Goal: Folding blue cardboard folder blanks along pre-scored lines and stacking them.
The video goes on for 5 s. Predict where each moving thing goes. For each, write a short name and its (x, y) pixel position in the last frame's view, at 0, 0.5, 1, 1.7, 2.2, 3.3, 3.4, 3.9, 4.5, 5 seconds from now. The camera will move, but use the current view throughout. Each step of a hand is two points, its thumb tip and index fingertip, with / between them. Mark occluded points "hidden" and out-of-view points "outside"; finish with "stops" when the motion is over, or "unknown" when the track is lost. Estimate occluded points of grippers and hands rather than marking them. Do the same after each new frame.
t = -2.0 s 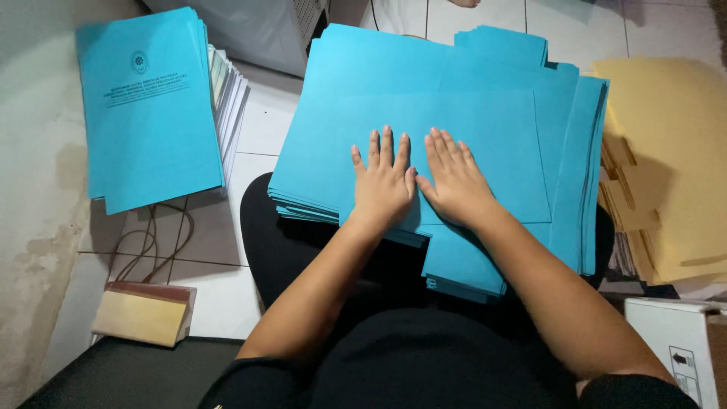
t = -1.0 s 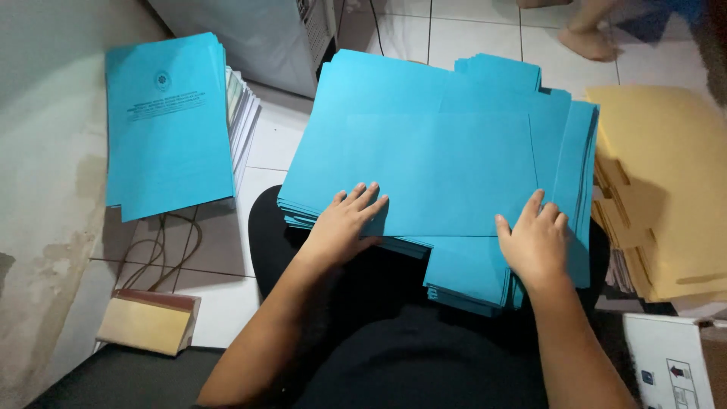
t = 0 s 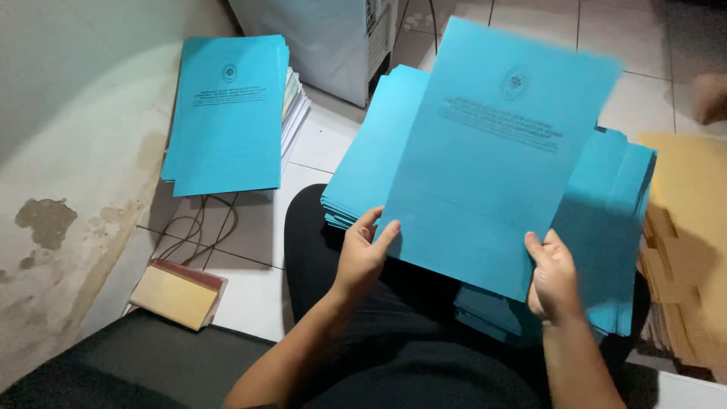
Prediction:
blue cardboard folder: (495, 157) (329, 115) (217, 112) (215, 112) (231, 104) stops
blue cardboard folder: (545, 199) (545, 199) (545, 199) (545, 199) (545, 199) (474, 179) (473, 177) (471, 171) (455, 175) (456, 174)
left hand: (400, 223)/(403, 209) (300, 200)/(293, 195) (206, 176)/(194, 174) (211, 164)/(205, 178) (387, 202)/(395, 178) (454, 296)/(474, 246) (456, 296)/(475, 248) (476, 273)/(473, 248) (477, 247)/(488, 204) (468, 242)/(476, 214)
right hand: (532, 231)/(527, 227) (484, 216)/(478, 208) (475, 230)/(472, 220) (476, 228)/(471, 219) (473, 230)/(469, 224) (485, 315)/(488, 270) (490, 308)/(492, 276) (533, 267)/(522, 263) (529, 258)/(524, 254) (471, 249)/(478, 215)

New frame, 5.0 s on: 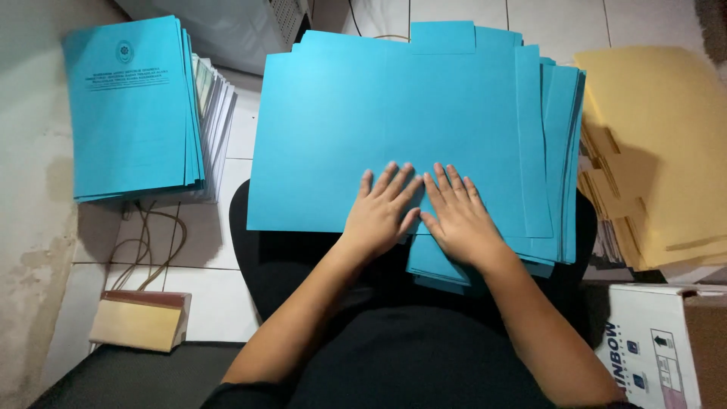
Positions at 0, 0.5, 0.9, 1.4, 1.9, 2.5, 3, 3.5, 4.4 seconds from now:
blue cardboard folder: (398, 139) (399, 141) (400, 138) (399, 140) (393, 140) (392, 142) (389, 138) (341, 127) (353, 129)
left hand: (418, 210)/(422, 179) (412, 212)/(411, 169) (410, 211)/(412, 167) (408, 209)/(411, 167) (416, 212)/(423, 179) (426, 237)/(451, 208) (417, 238)/(455, 205) (442, 219)/(447, 168) (447, 206)/(450, 164)
right hand: (425, 215)/(427, 178) (418, 208)/(420, 170) (445, 204)/(458, 166) (472, 197)/(491, 161) (445, 194)/(456, 160) (520, 219)/(531, 193) (528, 221)/(564, 179) (457, 232)/(451, 213) (467, 117)/(483, 84)

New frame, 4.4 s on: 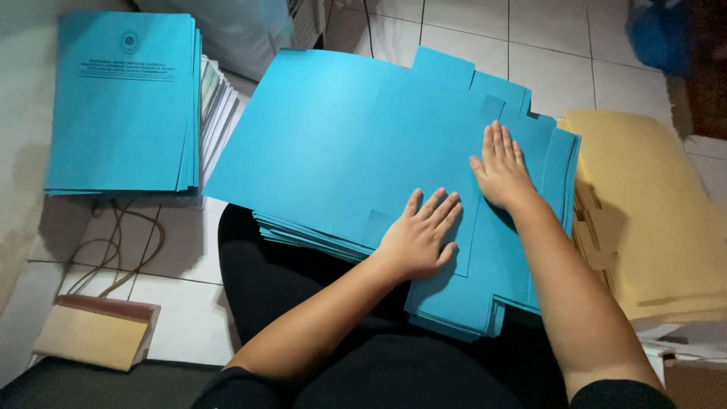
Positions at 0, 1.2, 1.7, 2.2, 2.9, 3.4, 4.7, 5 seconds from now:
blue cardboard folder: (361, 157) (362, 155) (362, 156) (361, 154) (364, 156) (366, 155) (352, 181) (365, 172)
left hand: (453, 245)/(458, 204) (453, 235)/(459, 198) (455, 236)/(456, 196) (457, 232)/(452, 189) (456, 230)/(454, 190) (456, 233)/(453, 190) (447, 246)/(437, 205) (451, 245)/(446, 204)
right hand: (473, 159)/(490, 129) (474, 157)/(489, 126) (461, 205)/(479, 172) (479, 137)/(497, 106) (468, 161)/(486, 131) (466, 186)/(482, 154) (457, 227)/(460, 190) (471, 224)/(470, 191)

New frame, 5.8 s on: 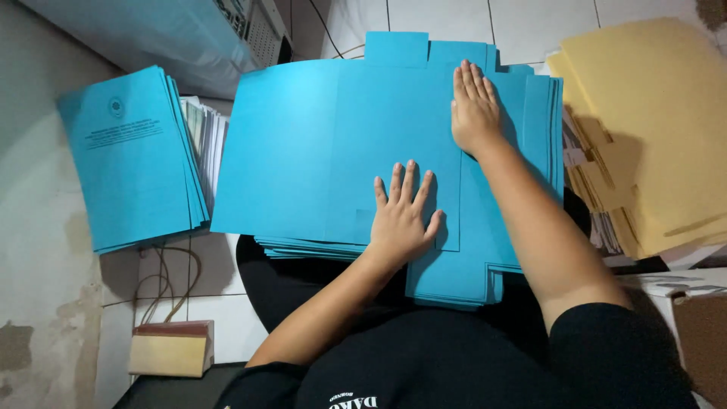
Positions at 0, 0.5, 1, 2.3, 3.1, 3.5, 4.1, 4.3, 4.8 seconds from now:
blue cardboard folder: (341, 152) (339, 157) (337, 160) (376, 174) (428, 152) (401, 168) (394, 176) stops
left hand: (439, 212)/(427, 170) (440, 239)/(436, 191) (440, 251)/(448, 218) (394, 288)/(397, 277) (262, 153)/(263, 141) (331, 150)/(294, 119) (396, 158)/(380, 124) (389, 158)/(382, 125) (393, 157)/(366, 126)
right hand: (455, 101)/(459, 66) (458, 212)/(448, 191) (471, 183)/(463, 171) (550, 165)/(529, 140) (554, 155)/(544, 154) (483, 164)/(497, 143) (434, 167)/(455, 132) (400, 165)/(393, 130) (461, 167)/(478, 131)

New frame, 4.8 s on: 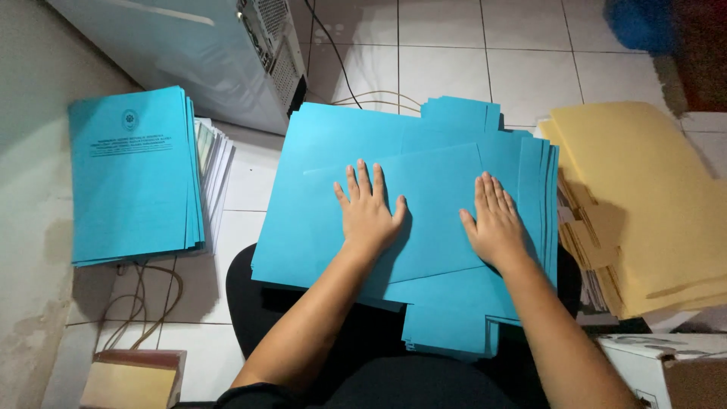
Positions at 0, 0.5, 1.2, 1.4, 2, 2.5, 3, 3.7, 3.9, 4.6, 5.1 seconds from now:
blue cardboard folder: (403, 218) (403, 218) (410, 215) (410, 211) (411, 214) (418, 214) (417, 212) (411, 211) (415, 208) (411, 214) (405, 218)
left hand: (402, 198)/(377, 167) (397, 200)/(385, 168) (397, 196)/(374, 166) (392, 194)/(372, 165) (383, 185)/(356, 158) (371, 187)/(346, 162) (381, 201)/(364, 172) (349, 226)/(328, 194) (360, 204)/(332, 177) (348, 181)/(331, 156) (324, 209)/(294, 192)
right hand: (462, 213)/(479, 181) (400, 192)/(396, 159) (411, 217)/(421, 180) (398, 192)/(400, 158) (435, 203)/(452, 170) (470, 173)/(490, 142) (431, 184)/(448, 151) (450, 229)/(459, 191) (426, 209)/(438, 171) (441, 166)/(457, 135) (445, 178)/(462, 145)

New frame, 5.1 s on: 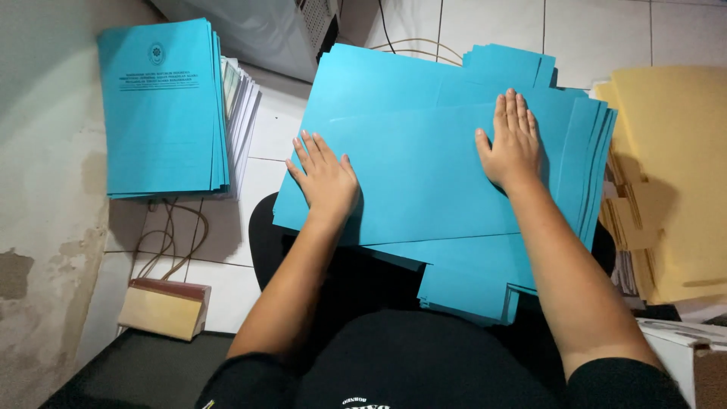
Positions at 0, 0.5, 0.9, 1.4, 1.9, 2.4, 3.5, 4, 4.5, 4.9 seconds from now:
blue cardboard folder: (429, 173) (436, 172) (435, 175) (436, 173) (434, 173) (434, 173) (430, 191) (477, 128) (448, 122) (340, 95)
left hand: (346, 157)/(316, 137) (434, 93)/(409, 65) (426, 114)/(403, 82) (375, 137)/(359, 108) (372, 136)/(359, 108) (455, 232)/(458, 193) (404, 283)/(403, 213) (346, 237)/(373, 202) (345, 219)/(354, 201) (324, 213)/(333, 206)
right hand: (478, 132)/(501, 97) (473, 133)/(495, 97) (474, 134)/(494, 100) (392, 169)/(389, 129) (461, 115)/(475, 77) (487, 207)/(511, 171) (499, 200)/(529, 171) (571, 178)/(546, 165) (486, 196)/(489, 185) (419, 181)/(405, 166)

